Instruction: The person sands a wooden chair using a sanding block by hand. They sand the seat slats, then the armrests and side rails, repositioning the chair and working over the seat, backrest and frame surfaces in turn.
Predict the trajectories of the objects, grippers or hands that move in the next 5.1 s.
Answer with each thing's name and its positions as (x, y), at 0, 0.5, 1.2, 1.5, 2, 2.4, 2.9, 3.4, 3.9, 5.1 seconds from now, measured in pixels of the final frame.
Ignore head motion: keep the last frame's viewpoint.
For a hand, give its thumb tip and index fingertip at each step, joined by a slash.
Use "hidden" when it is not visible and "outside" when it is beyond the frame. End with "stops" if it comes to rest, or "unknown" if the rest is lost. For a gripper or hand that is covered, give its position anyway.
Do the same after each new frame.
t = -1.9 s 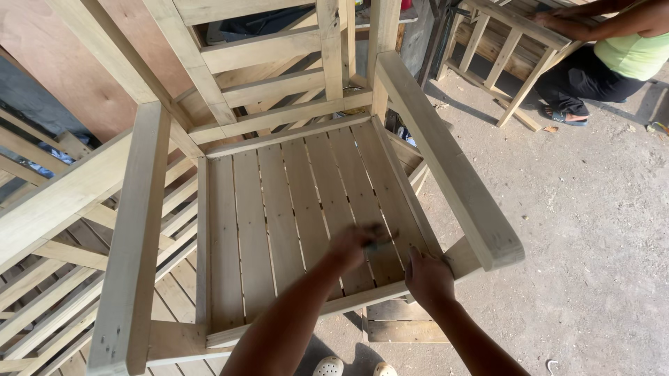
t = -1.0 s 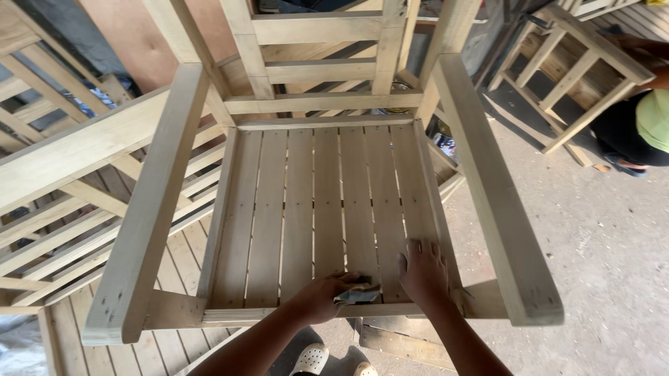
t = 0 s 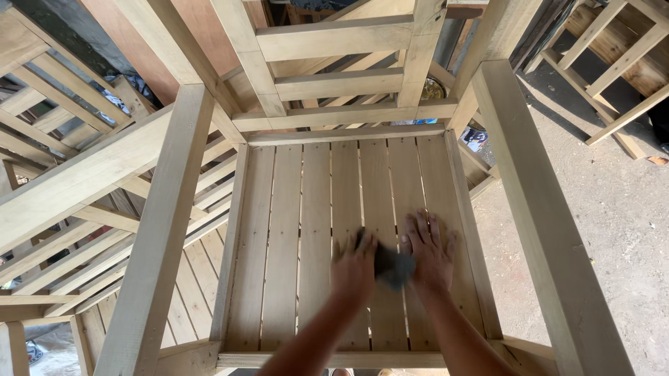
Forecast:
dark gray piece of sandpaper: (389, 263) (391, 282) (407, 221) (413, 247) (409, 241) (403, 222) (400, 221) (395, 219) (401, 207) (390, 177)
left hand: (366, 252)/(372, 229) (370, 270)/(379, 246) (389, 231)/(392, 202) (396, 236)/(400, 206) (398, 232)/(403, 203) (390, 226)/(394, 196) (388, 220)/(393, 190) (387, 220)/(391, 188) (391, 212)/(395, 178) (380, 189)/(384, 163)
right hand: (406, 239)/(411, 216) (403, 231)/(407, 209) (414, 231)/(423, 205) (418, 233)/(427, 204) (419, 233)/(427, 207) (416, 236)/(424, 213) (414, 235)/(422, 215) (413, 229)/(424, 204) (415, 217)/(427, 197) (411, 212)/(424, 192)

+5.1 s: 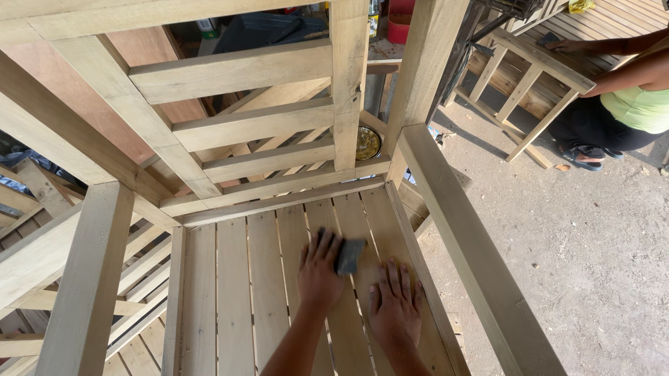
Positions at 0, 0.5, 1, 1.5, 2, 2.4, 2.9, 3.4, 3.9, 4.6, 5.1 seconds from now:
dark gray piece of sandpaper: (348, 255) (341, 261) (339, 272) (339, 275) (330, 267) (336, 293) (312, 281) (292, 309) (291, 300) (307, 367) (272, 297)
left hand: (340, 268)/(339, 241) (334, 272)/(334, 245) (332, 281)/(335, 254) (327, 281)/(332, 253) (317, 269)/(319, 243) (320, 284)/(322, 257) (298, 282)/(301, 256) (284, 312)/(284, 275) (280, 306)/(281, 274) outside/(298, 341) (262, 317)/(264, 284)
right hand: (375, 288)/(384, 264) (369, 287)/(379, 262) (371, 288)/(380, 263) (364, 288)/(373, 264) (361, 292)/(370, 267) (357, 296)/(367, 273) (345, 300)/(356, 276) (340, 299)/(351, 275) (347, 301)/(358, 277) (362, 323)/(380, 292) (342, 330)/(361, 294)

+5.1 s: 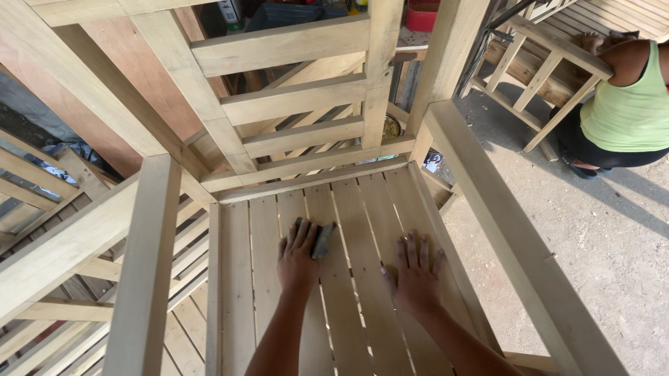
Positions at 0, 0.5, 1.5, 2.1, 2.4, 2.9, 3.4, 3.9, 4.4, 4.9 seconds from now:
dark gray piece of sandpaper: (322, 239) (299, 235) (297, 220) (294, 219) (293, 230) (287, 233) (286, 238) (284, 246) (275, 238) (272, 227)
left hand: (313, 257)/(315, 228) (296, 257)/(297, 230) (291, 239)/(290, 213) (288, 233)/(287, 208) (286, 237)/(284, 210) (281, 240)/(281, 213) (279, 241)/(280, 213) (278, 246)/(279, 221) (276, 235)/(272, 212) (269, 234)/(257, 205)
right hand: (385, 270)/(403, 238) (331, 267)/(347, 238) (321, 250)/(322, 228) (320, 246)/(324, 221) (318, 240)/(322, 215) (314, 237)/(319, 212) (311, 235)/(316, 208) stops

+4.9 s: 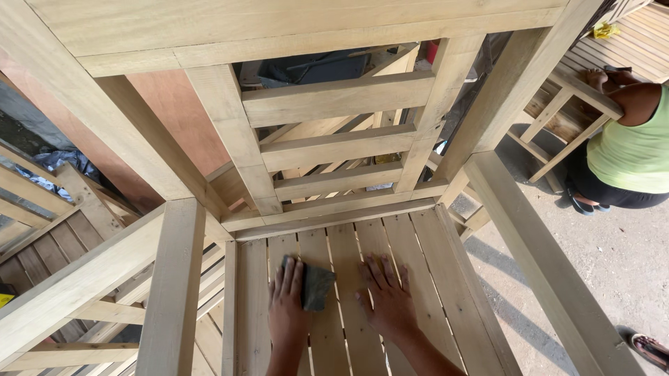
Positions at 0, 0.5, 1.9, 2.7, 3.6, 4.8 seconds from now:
dark gray piece of sandpaper: (315, 287) (306, 295) (334, 316) (286, 274) (290, 269) (269, 264)
left hand: (311, 294)/(298, 260) (296, 306)/(289, 274) (318, 316)/(319, 284) (283, 293)/(280, 266) (285, 289)/(282, 267) (267, 274)/(259, 252)
right hand: (360, 293)/(365, 262) (363, 292)/(368, 260) (362, 300)/(369, 266) (354, 305)/(366, 272) (356, 300)/(361, 274) (343, 296)/(354, 267)

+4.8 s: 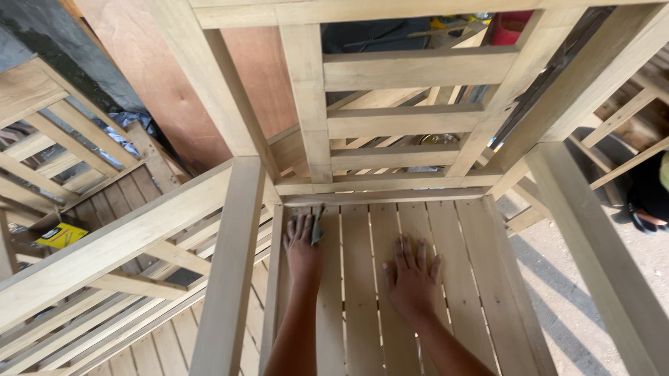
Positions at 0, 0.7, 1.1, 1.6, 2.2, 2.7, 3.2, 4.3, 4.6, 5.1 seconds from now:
dark gray piece of sandpaper: (317, 227) (377, 207) (415, 205) (405, 203) (404, 205) (407, 209) (491, 210) (372, 226) (402, 223) (520, 270)
left hand: (314, 235)/(308, 214) (364, 218)/(376, 198) (387, 214)/(393, 188) (400, 207)/(393, 186) (396, 210)/(395, 188) (393, 213)/(403, 192) (467, 210)/(479, 189) (369, 233)/(375, 211) (400, 237)/(393, 209) (527, 277)/(517, 251)
right hand: (386, 264)/(399, 239) (401, 261)/(412, 235) (474, 257)/(496, 232) (479, 257)/(501, 231) (483, 257)/(504, 231) (479, 258)/(499, 233) (479, 256)/(499, 230) (479, 271)/(502, 244) (515, 313)/(550, 290) (554, 335)/(547, 326)

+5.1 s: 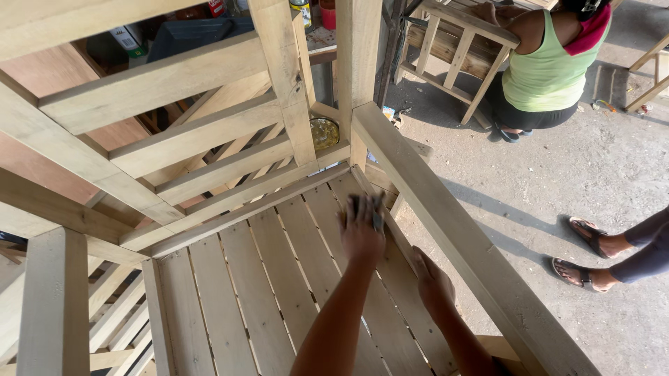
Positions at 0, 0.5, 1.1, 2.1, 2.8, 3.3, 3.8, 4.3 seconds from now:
dark gray piece of sandpaper: (377, 212) (376, 204) (386, 208) (376, 213) (389, 260) (428, 314) (467, 370) outside
left hand: (383, 216)/(371, 197) (383, 212)/(370, 192) (393, 212)/(390, 191) (373, 212)/(375, 198) (394, 267)/(401, 245) (438, 323)/(449, 299) outside/(494, 355) outside/(484, 361)
right hand: (417, 255)/(416, 249) (436, 252)/(426, 248) (437, 252)/(427, 242) (409, 255)/(404, 248) (414, 272)/(417, 260) outside/(446, 341) outside outside

